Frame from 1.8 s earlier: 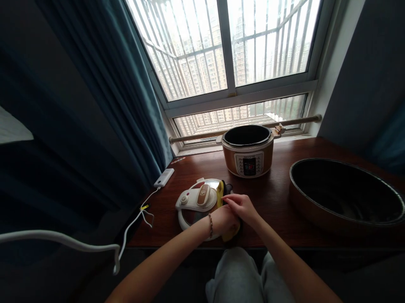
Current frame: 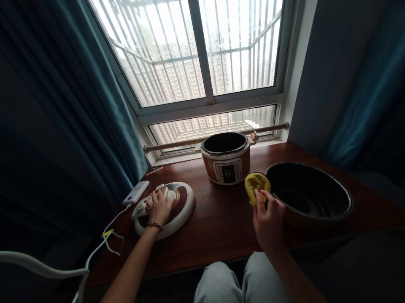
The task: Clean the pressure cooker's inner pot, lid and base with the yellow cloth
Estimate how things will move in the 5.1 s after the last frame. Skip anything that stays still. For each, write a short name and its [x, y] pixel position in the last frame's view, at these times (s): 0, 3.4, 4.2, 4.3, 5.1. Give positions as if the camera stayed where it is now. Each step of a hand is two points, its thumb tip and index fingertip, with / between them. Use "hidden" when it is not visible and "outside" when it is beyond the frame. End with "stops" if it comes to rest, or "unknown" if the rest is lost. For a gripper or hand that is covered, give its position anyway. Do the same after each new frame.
yellow cloth: [256, 185] [253, 198] [253, 200] [259, 194] [242, 197]
pressure cooker lid: [166, 209] [158, 208] stops
pressure cooker base: [226, 158] [228, 186] stops
left hand: [172, 198]/[161, 190] [185, 180]/[179, 175] [223, 202]/[225, 187] stops
right hand: [257, 205]/[254, 190] [245, 179]/[250, 183] [239, 184]/[244, 189] [246, 179]/[250, 183] unknown

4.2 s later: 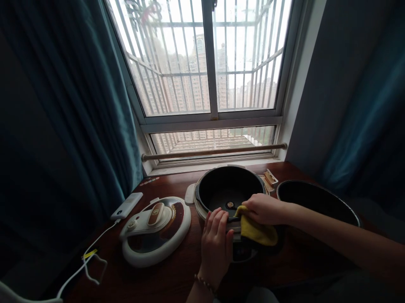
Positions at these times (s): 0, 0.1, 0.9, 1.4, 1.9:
yellow cloth: [258, 231] [264, 223] [247, 225] [238, 226] [209, 226]
left hand: [228, 230]/[230, 214] [228, 231]/[230, 214] [228, 230]/[229, 215] [225, 228]/[224, 207] [241, 223]/[241, 214]
right hand: [244, 211]/[248, 216] [251, 205]/[254, 210] unknown

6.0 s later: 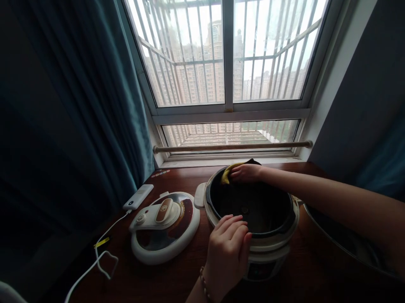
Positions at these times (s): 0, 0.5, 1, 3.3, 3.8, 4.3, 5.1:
yellow cloth: [229, 173] [260, 193] hidden hidden hidden [234, 175] [236, 190]
left hand: [246, 235]/[254, 233] [246, 235]/[254, 233] [243, 213]/[247, 204] unknown
right hand: [242, 182]/[239, 185] [246, 202]/[247, 200] unknown

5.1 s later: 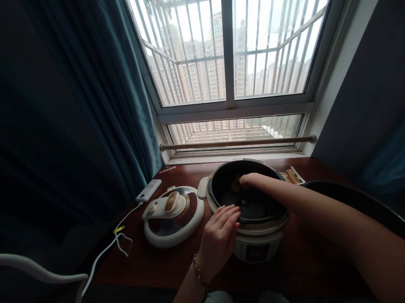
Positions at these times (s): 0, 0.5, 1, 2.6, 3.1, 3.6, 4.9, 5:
yellow cloth: [236, 183] [250, 189] [266, 195] [226, 166] [218, 163] [245, 213] [280, 185] [264, 170]
left hand: [236, 225]/[244, 215] [235, 226]/[245, 215] [235, 226]/[245, 217] [244, 189]/[244, 184] [224, 179]/[226, 173] [250, 221]/[244, 220] [231, 227]/[241, 216] [231, 227]/[240, 216]
right hand: [233, 184]/[233, 180] [237, 217]/[238, 214] [245, 182]/[246, 177] [266, 227]/[254, 218] [266, 228]/[254, 219] [275, 226]/[260, 212] [268, 175]/[262, 178] [258, 168]/[252, 170]

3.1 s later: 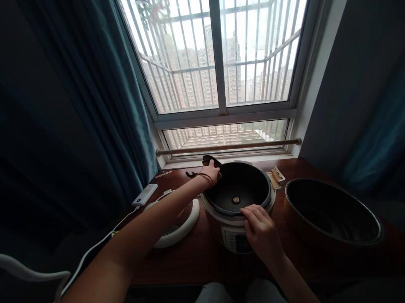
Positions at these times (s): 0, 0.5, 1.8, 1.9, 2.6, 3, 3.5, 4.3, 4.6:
yellow cloth: [210, 165] [232, 206] [265, 183] [252, 170] [255, 184] [253, 203] [236, 214] [196, 183] [195, 201]
left hand: [216, 180]/[218, 174] [235, 212]/[231, 212] [220, 218]/[228, 209] [220, 218]/[228, 209] [221, 218]/[228, 209] [221, 219]/[229, 209] [213, 243]/[209, 220] [198, 175]/[197, 171] [193, 195]/[196, 193]
right hand: [250, 218]/[239, 210] [255, 214]/[243, 203] [254, 174]/[250, 177] [246, 168]/[242, 170] [255, 168]/[252, 168] [277, 197]/[269, 197] [228, 224]/[223, 207] [239, 252]/[230, 244] [243, 263]/[232, 257]

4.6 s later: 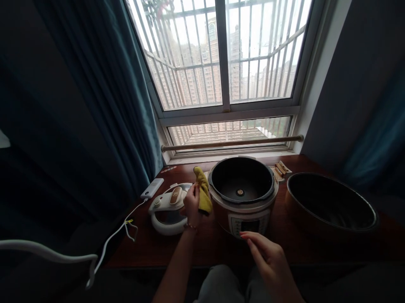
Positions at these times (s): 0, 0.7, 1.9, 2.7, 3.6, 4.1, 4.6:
yellow cloth: [203, 191] [284, 216] [280, 198] [274, 192] [244, 195] [251, 190] [225, 219]
pressure cooker base: [242, 198] [242, 198] [240, 197] [238, 190] [238, 188] [240, 196] [243, 196]
left hand: [201, 186]/[204, 184] [282, 237]/[290, 234] [222, 214]/[213, 197] [212, 196]/[210, 188] [207, 189]/[208, 179] [212, 192]/[213, 184] [213, 193]/[213, 184]
right hand: [249, 241]/[240, 237] [282, 239]/[286, 221] [278, 193]/[272, 192] [274, 177]/[268, 177] [242, 187]/[249, 192] [245, 197]/[245, 188] [228, 224]/[224, 224]

